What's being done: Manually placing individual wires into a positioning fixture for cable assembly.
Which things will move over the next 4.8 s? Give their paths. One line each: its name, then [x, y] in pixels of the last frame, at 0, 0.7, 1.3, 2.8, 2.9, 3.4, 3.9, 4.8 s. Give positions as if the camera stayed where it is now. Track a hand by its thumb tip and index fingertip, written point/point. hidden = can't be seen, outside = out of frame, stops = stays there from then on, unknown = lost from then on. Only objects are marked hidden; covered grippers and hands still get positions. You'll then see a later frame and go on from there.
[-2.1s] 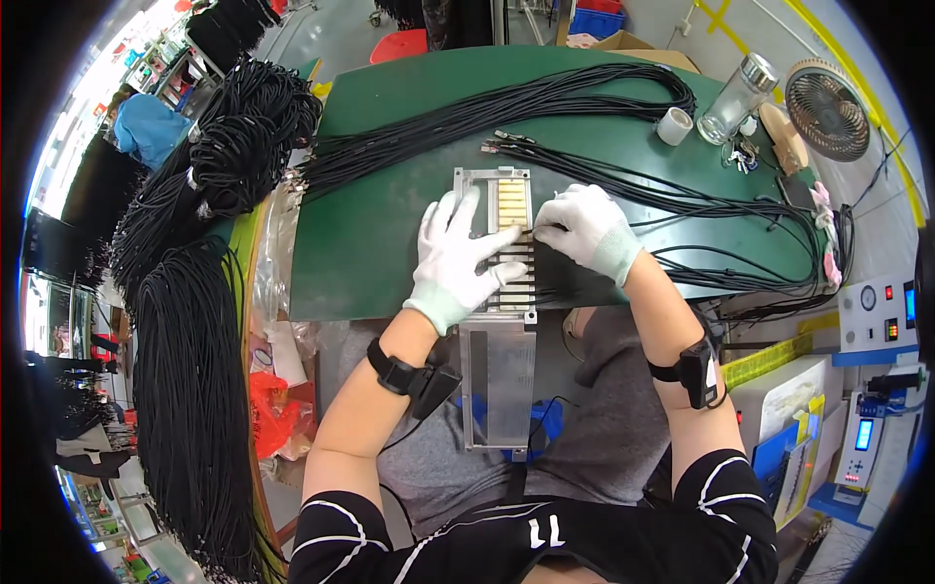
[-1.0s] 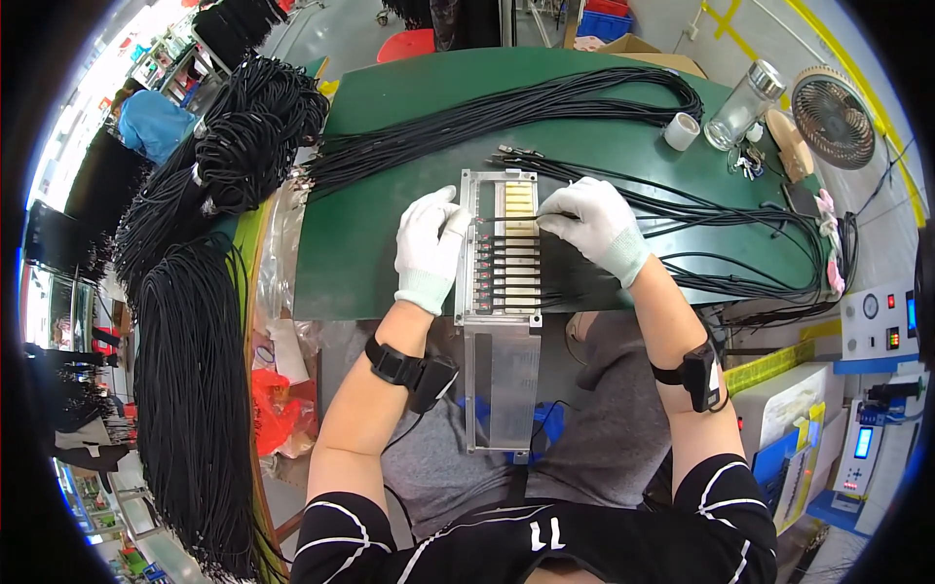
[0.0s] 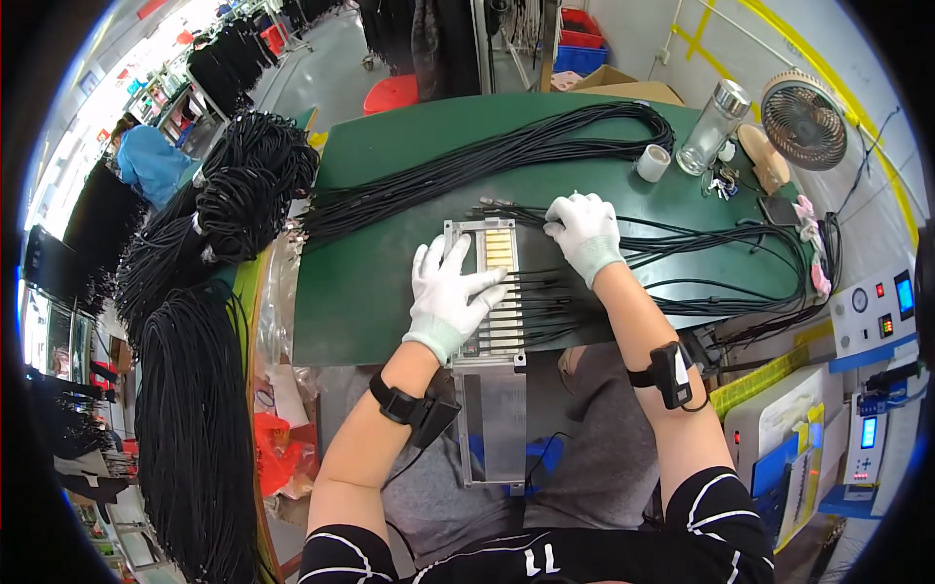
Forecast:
black cable with metal plug: [549, 219] [486, 272] [484, 246] hidden hidden hidden [479, 265] [519, 261]
left hand: [502, 292]/[497, 271] [478, 268]/[461, 264] [411, 250]/[409, 234] [414, 229]/[410, 219] [412, 226]/[407, 216] [409, 243]/[404, 231] [448, 262]/[442, 261] [448, 259]/[452, 253]
right hand: [546, 216]/[552, 211] [488, 282]/[491, 265] [476, 263]/[475, 252] [789, 524]/[799, 514] [788, 543]/[779, 544] [734, 427]/[721, 434] [483, 267]/[477, 251] [527, 265]/[529, 257]

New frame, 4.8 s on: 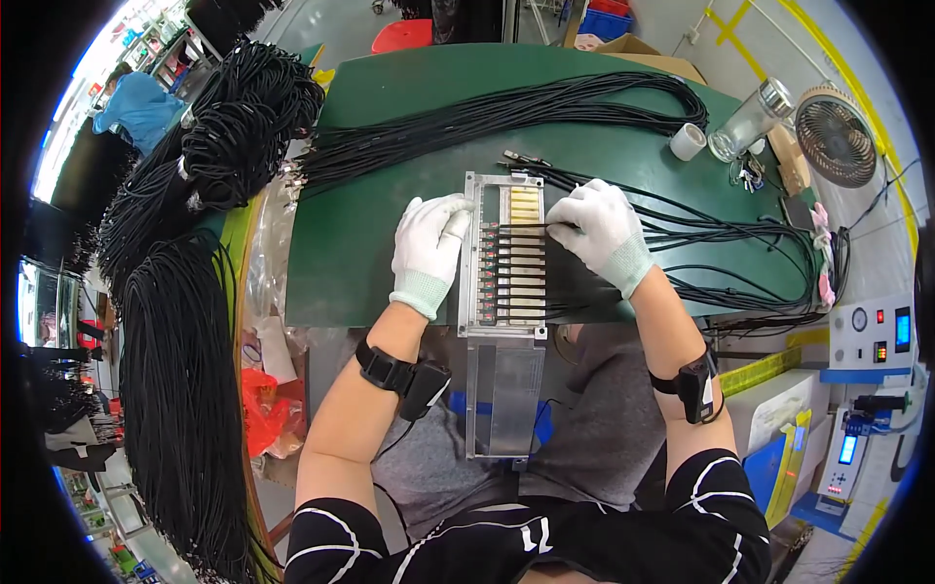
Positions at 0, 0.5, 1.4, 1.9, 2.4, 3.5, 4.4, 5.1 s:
black cable with metal plug: hidden [575, 177] [543, 206] [548, 209] [545, 216] hidden hidden hidden
black cable with metal plug: hidden hidden hidden hidden hidden [550, 193] [546, 206] [549, 212]
left hand: [468, 216]/[471, 209] [524, 251]/[526, 227] [467, 207]/[462, 206] [467, 201]/[468, 199] [479, 209]/[481, 200] [500, 206]/[493, 201] [468, 196]/[468, 193] [504, 210]/[499, 198]
right hand: [553, 230]/[556, 223] [574, 178]/[584, 172] [548, 214]/[550, 202] [560, 209]/[563, 207] [553, 214]/[557, 213] [561, 192]/[567, 185] [558, 209]/[560, 203] [574, 181]/[582, 175]

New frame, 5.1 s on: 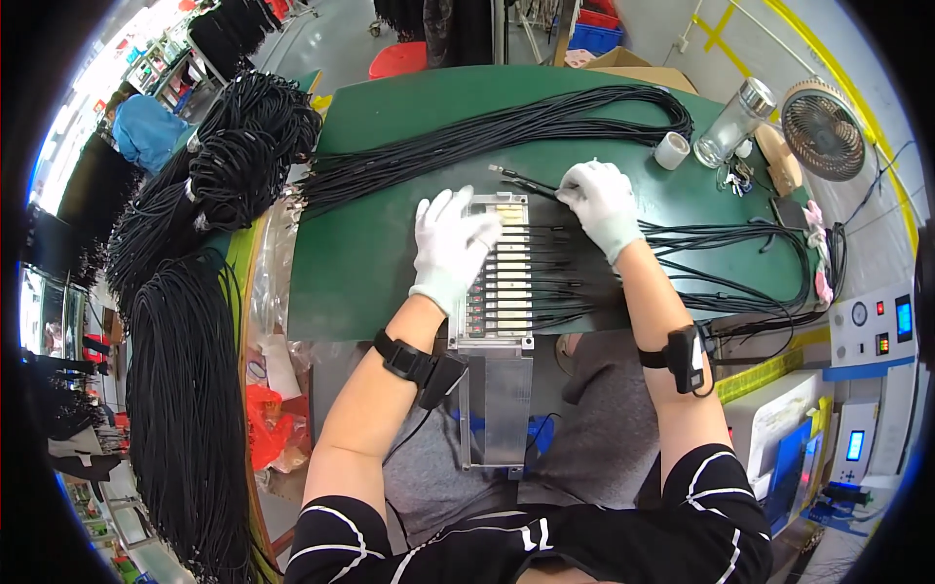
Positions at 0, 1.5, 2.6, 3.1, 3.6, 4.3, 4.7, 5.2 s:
metal wire fixture with hinged lid: [494, 308] [494, 308] [494, 308] [494, 308] [494, 308] [484, 295] [489, 266] [493, 265]
black cable with metal plug: [558, 191] [527, 209] hidden hidden hidden hidden hidden hidden
black cable with metal plug: hidden [523, 186] [529, 194] [531, 202] [528, 206] hidden hidden hidden
left hand: [494, 227]/[490, 215] [469, 210]/[467, 201] [460, 206]/[451, 207] [455, 204]/[454, 202] [505, 226]/[501, 201] [465, 234]/[471, 207] [449, 239]/[461, 219] [472, 244]/[474, 216]
right hand: [562, 196]/[569, 189] [534, 213]/[535, 205] [531, 202]/[534, 194] [539, 199]/[541, 195] [545, 218]/[523, 203] [514, 390]/[483, 370] [531, 237]/[534, 207] [519, 260]/[515, 232]

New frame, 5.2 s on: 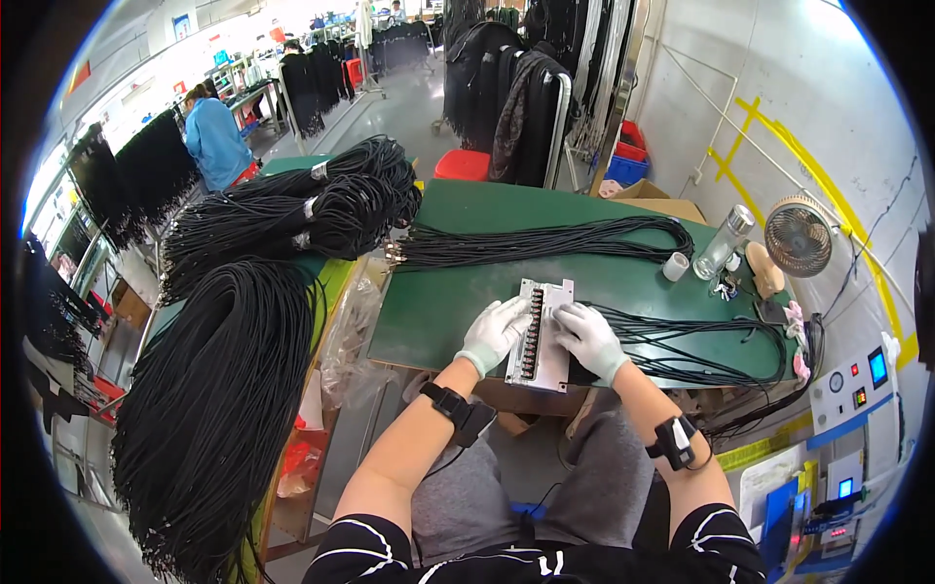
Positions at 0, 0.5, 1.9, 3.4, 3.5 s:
left hand: [527, 319]/[529, 301] [518, 320]/[520, 305] [494, 315]/[499, 296] [527, 336]/[524, 312] [527, 336]/[524, 312]
right hand: [559, 335]/[559, 315] [658, 412]/[654, 395] [605, 477]/[591, 494] [597, 473]/[584, 491] [598, 473]/[585, 490]

